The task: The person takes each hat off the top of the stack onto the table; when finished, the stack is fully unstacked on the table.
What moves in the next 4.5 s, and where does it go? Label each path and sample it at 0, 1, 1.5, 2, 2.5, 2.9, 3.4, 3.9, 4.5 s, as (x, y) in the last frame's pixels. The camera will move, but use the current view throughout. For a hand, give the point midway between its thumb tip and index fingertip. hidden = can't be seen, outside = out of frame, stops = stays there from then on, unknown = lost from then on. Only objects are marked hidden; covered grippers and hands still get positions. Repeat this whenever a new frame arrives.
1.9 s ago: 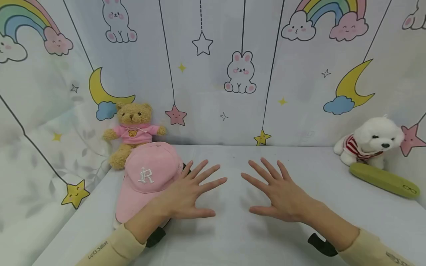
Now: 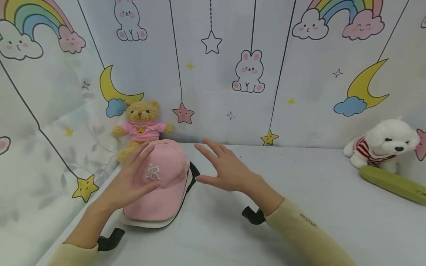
pink baseball cap with white R logo: (160, 178) (160, 178) (157, 177) (157, 178) (155, 177) (153, 176) (156, 170) (160, 165) (175, 155)
left hand: (157, 167) (134, 168) (135, 172) (133, 184) (134, 184) (134, 182) (134, 176) (137, 170) (155, 159)
right hand: (197, 162) (175, 155) (175, 158) (176, 164) (173, 162) (171, 159) (172, 152) (176, 146) (195, 134)

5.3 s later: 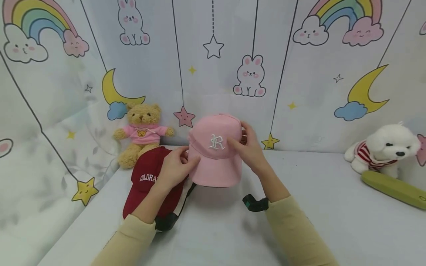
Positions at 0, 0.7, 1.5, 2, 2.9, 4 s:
pink baseball cap with white R logo: (216, 149) (225, 158) (223, 169) stops
left hand: (195, 154) (209, 167) (210, 178) (210, 177) (210, 162) (186, 176)
right hand: (234, 130) (242, 139) (240, 152) (242, 151) (228, 161) (226, 161)

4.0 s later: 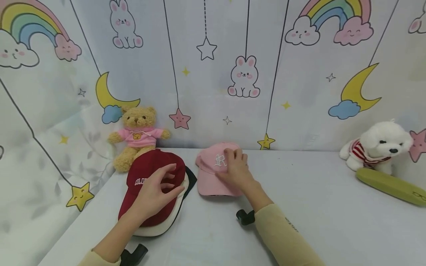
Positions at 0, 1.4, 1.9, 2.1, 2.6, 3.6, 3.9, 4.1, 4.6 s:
left hand: (181, 178) (154, 182) (143, 179) (138, 177) (132, 178) (129, 188) (128, 190) (129, 193) (129, 194)
right hand: (222, 162) (222, 152) (205, 146) (199, 148) (187, 151) (171, 163) (170, 169) stops

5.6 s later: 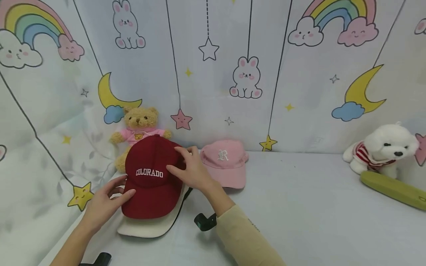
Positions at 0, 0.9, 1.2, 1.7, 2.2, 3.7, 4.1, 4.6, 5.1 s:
dark red COLORADO cap: (151, 177) (184, 155) (198, 152) (220, 149) (239, 148) (277, 158) (276, 163) (275, 168) (274, 168)
left hand: (131, 183) (164, 162) (177, 158) (199, 155) (219, 154) (258, 165) (259, 170) (263, 175) (263, 178)
right hand: (171, 158) (205, 138) (219, 135) (241, 132) (261, 130) (297, 140) (298, 146) (294, 151) (291, 153)

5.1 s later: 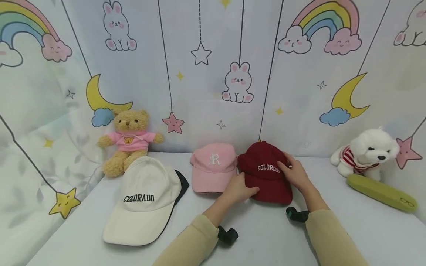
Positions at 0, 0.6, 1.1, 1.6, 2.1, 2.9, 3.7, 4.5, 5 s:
left hand: (254, 181) (252, 178) (248, 171) (237, 167) (225, 170) (213, 178) (185, 182) (147, 181) (123, 181)
right hand: (282, 157) (281, 151) (274, 155) (267, 166) (266, 167) (265, 164) (242, 156) (207, 155) (185, 159)

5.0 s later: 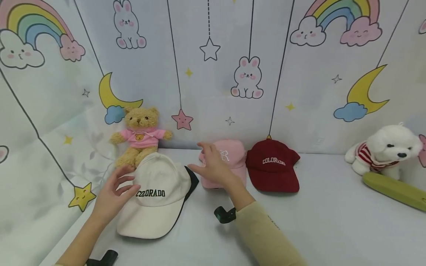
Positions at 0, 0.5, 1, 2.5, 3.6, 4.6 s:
white COLORADO cap: (154, 195) (154, 195) (154, 195) (151, 188) (180, 162) (227, 152)
left hand: (135, 177) (131, 183) (131, 189) (132, 193) (157, 169) (204, 156)
right hand: (194, 156) (179, 165) (175, 178) (172, 172) (200, 147) (247, 136)

